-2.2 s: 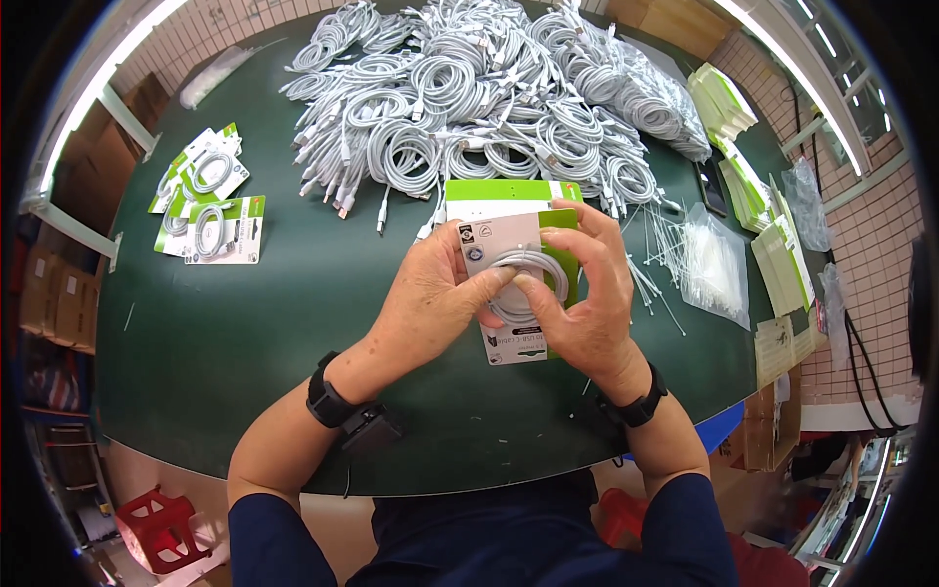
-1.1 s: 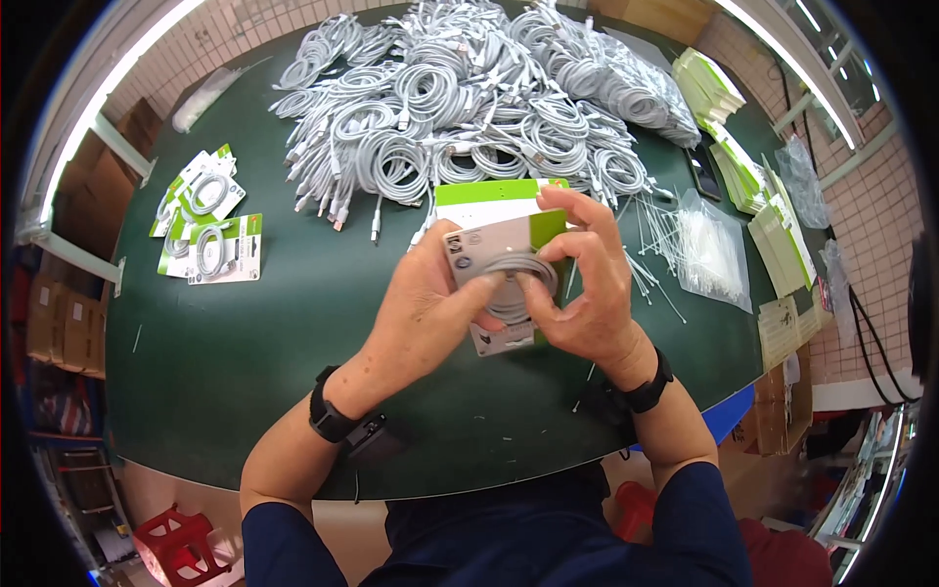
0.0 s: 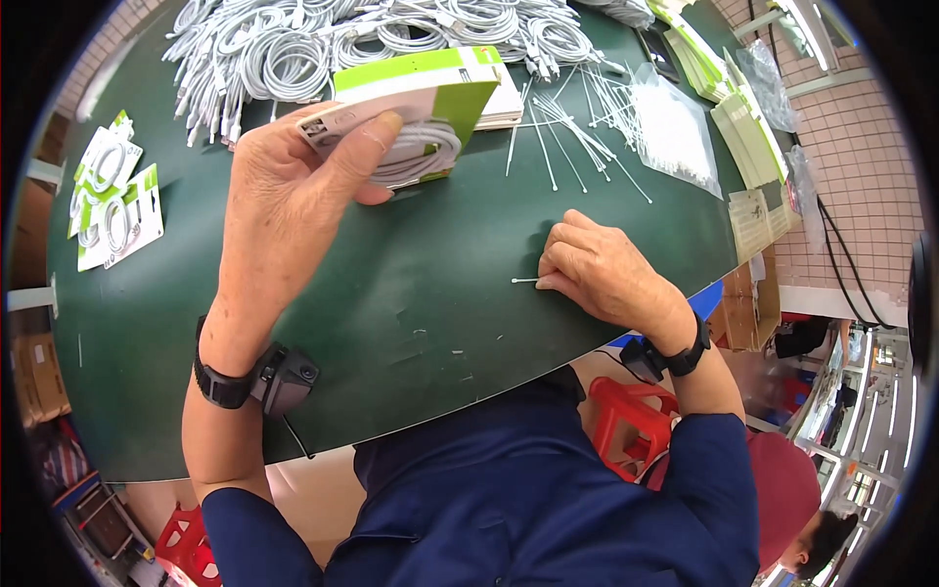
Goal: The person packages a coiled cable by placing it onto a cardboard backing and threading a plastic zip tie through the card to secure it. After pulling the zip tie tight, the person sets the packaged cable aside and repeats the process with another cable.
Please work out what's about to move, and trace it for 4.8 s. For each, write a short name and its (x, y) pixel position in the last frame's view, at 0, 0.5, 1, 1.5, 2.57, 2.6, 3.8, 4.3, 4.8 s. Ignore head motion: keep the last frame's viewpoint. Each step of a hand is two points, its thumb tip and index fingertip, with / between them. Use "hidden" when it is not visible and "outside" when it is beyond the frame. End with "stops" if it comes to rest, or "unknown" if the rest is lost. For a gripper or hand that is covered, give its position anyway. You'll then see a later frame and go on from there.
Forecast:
green and white backing card: (403, 132) (336, 69) (356, 86) (347, 86) (380, 117) (380, 118) (428, 210) (416, 179) (429, 186)
coiled white USB cable: (408, 153) (377, 70) hidden hidden hidden hidden hidden (423, 193) (433, 196)
white plastic zip tie: (530, 280) (525, 290) (565, 164) (488, 99) (530, 181) (527, 181) (516, 202) (472, 189) (436, 180)
left hand: (393, 129)/(401, 112) (294, 106)/(321, 58) (364, 127)/(348, 74) (368, 134)/(334, 99) (393, 170)/(367, 150) (393, 170)/(367, 151) (452, 237)/(448, 221) (382, 128)/(390, 130) (399, 137)/(407, 122)
right hand: (546, 288)/(556, 275) (542, 293)/(551, 280) (553, 172)/(554, 168) (487, 105)/(481, 99) (514, 189)/(516, 174) (513, 191)/(515, 175) (507, 229)/(492, 199) (509, 147)/(518, 110) (457, 181)/(442, 171)

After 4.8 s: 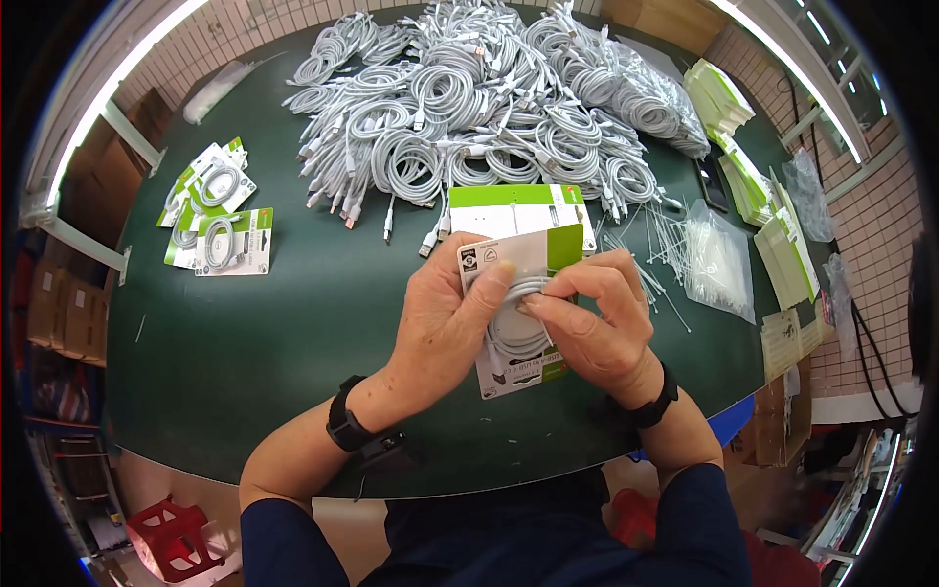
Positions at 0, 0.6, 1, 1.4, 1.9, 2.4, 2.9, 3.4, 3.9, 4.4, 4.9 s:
green and white backing card: (521, 308) (557, 288) (535, 295) (517, 283) (515, 283) (534, 307) stops
coiled white USB cable: (522, 317) (536, 303) (534, 312) (528, 294) (526, 295) (532, 314) (529, 315) (529, 314) (530, 314) (528, 321) (527, 322)
white plastic zip tie: (525, 304) (564, 344) (568, 346) (545, 345) (552, 344) (578, 285) (551, 281) (553, 288) (548, 290) (545, 299) (545, 300)
left hand: (505, 267)/(510, 254) (537, 325)/(542, 278) (519, 302)/(521, 259) (508, 283)/(509, 234) (506, 283)/(508, 237) (521, 293)/(527, 255) (523, 292)/(528, 259) (523, 294)/(531, 260) (523, 294)/(531, 260) (529, 296)/(532, 265) (526, 299)/(529, 269)
right hand: (539, 305)/(533, 300) (554, 319)/(557, 324) (547, 318)/(559, 325) (525, 341)/(546, 344) (526, 344)/(558, 345) (564, 294)/(593, 287) (556, 280)/(557, 267) (564, 307)/(558, 297) (561, 300)/(554, 293) (558, 293)/(551, 283) (557, 292)/(551, 281)

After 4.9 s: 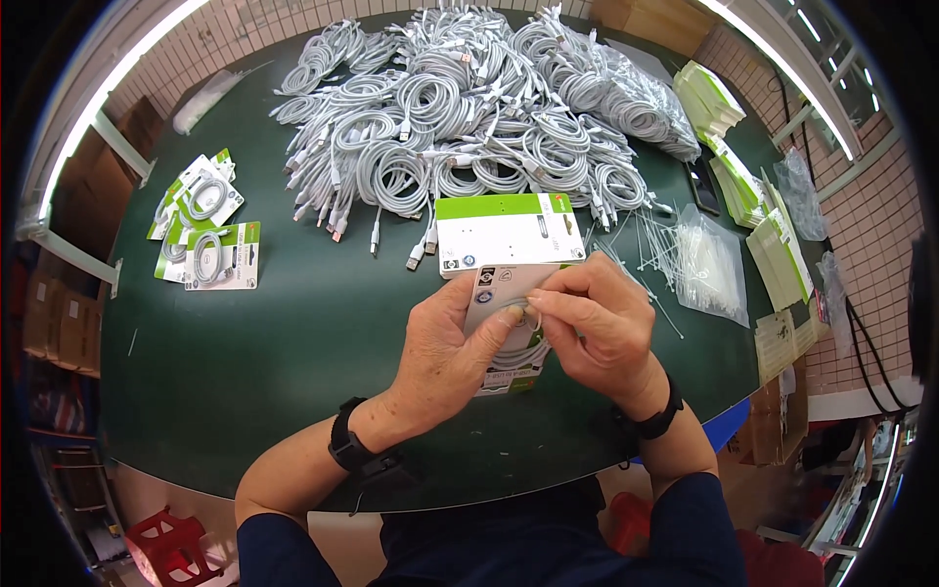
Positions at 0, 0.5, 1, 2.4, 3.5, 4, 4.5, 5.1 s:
green and white backing card: (516, 323) (530, 334) (536, 343) (486, 296) (510, 279) (502, 276) (511, 277) (500, 281)
coiled white USB cable: (515, 335) (532, 342) (538, 351) (488, 297) (503, 276) (502, 281) (508, 276) (501, 280)
white plastic zip tie: (533, 313) (542, 317) (540, 333) (481, 259) (495, 239) (496, 242) (513, 242) (508, 245)
left hand: (513, 311)/(516, 281) (519, 319)/(525, 284) (524, 330)/(528, 292) (481, 261)/(471, 234) (507, 331)/(506, 305) (490, 280)/(475, 239) (484, 274)/(451, 207) (482, 270)/(476, 235)
right hand: (545, 303)/(538, 294) (574, 251)/(573, 235) (543, 300)/(541, 300) (516, 291)/(504, 270) (529, 287)/(527, 264) (532, 284)/(528, 267) (531, 277)/(531, 265) (522, 280)/(516, 261)

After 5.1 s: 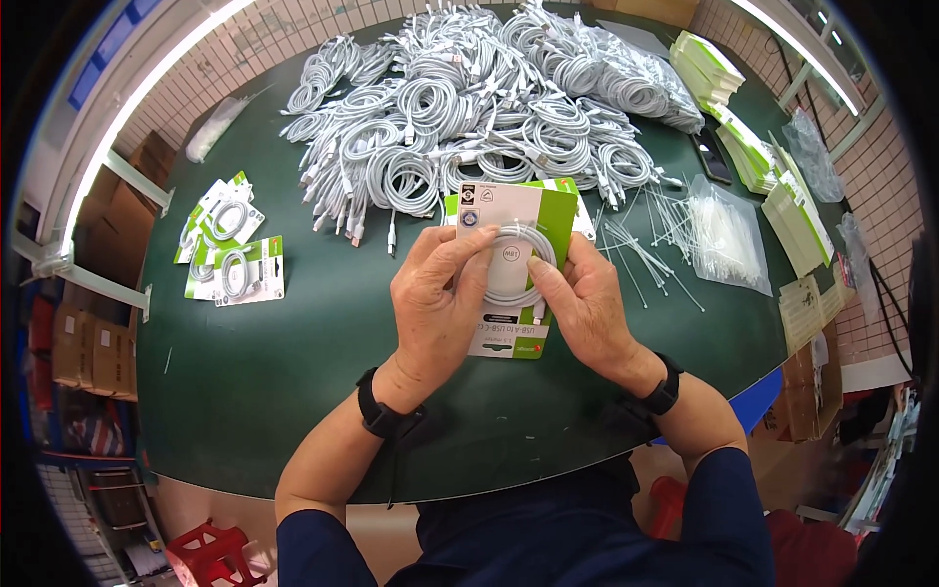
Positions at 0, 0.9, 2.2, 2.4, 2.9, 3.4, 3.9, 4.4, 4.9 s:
green and white backing card: (511, 267) (242, 208) (215, 222) stops
coiled white USB cable: (511, 266) (224, 208) (211, 227) stops
coiled white USB cable: (406, 181) (406, 181) (399, 185) (378, 172) (500, 349) (501, 315) (528, 225) (500, 277) (504, 275)
left hand: (493, 259)/(483, 226) (215, 241)/(219, 229) (393, 193)/(394, 180) (363, 173)/(375, 178) (525, 319)/(507, 313) (515, 290)/(498, 255) (491, 238)/(526, 243) (440, 238)/(483, 230) (491, 254)/(502, 233)
right hand: (535, 265)/(528, 247) (546, 263)/(531, 286) (517, 290)/(514, 301) (517, 290)/(514, 301) (538, 278)/(514, 293) (534, 285)/(508, 300) (562, 242)/(532, 220) (533, 265)/(496, 273) (543, 253)/(513, 256)

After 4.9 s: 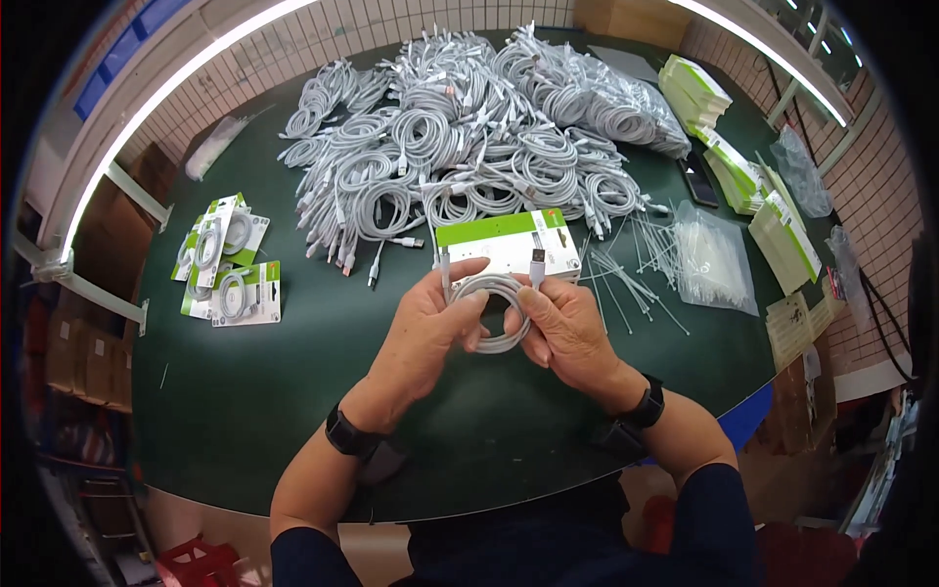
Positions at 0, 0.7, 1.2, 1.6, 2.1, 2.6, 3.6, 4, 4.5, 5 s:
coiled white USB cable: (489, 313) (478, 358) (475, 358) (472, 364) (504, 303) (499, 288) (515, 322) (515, 329) (527, 323) (543, 276)
left hand: (476, 293)/(487, 272) (478, 354)/(487, 328) (478, 348)/(479, 325) (479, 344)/(489, 330) (487, 347)/(473, 273) (517, 345)/(539, 307) (512, 356)/(525, 349) (513, 365)/(527, 358) (505, 374)/(518, 370) (501, 321)/(500, 294)
right hand: (526, 292)/(497, 294) (498, 338)/(494, 367) (495, 354)/(483, 373) (491, 365)/(502, 385) (514, 303)/(505, 330) (537, 276)/(514, 258) (530, 362)/(516, 329) (533, 367)/(523, 338) (549, 373)/(550, 343) (551, 326)/(557, 311)

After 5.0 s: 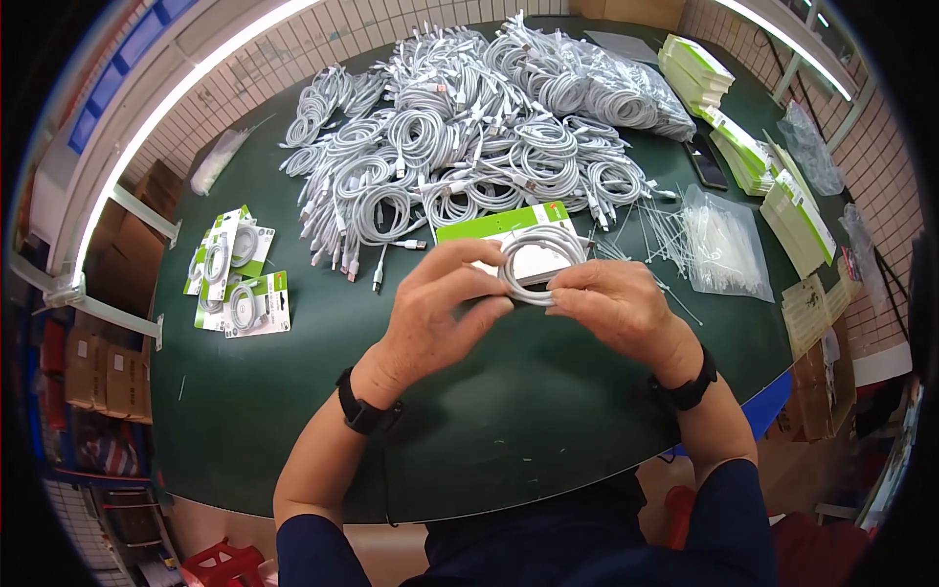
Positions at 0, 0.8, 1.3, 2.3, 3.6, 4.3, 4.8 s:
coiled white USB cable: (543, 266) (605, 213) (547, 270) (521, 318) (516, 302) (519, 318) (513, 304)
green and white backing card: (508, 241) (519, 227) (519, 327) (505, 354) (514, 315) (514, 328) (512, 316)
left hand: (506, 312)/(502, 285) (502, 260)/(499, 224) (516, 346)/(522, 335) (509, 366)/(529, 356) (513, 300)/(518, 297) (509, 307)/(516, 303) (505, 307)/(505, 288)
right hand: (558, 316)/(561, 300) (611, 245)/(620, 228) (563, 300)/(573, 286) (546, 352)/(542, 341) (528, 359)/(527, 325) (541, 360)/(535, 344) (538, 345)/(529, 324)

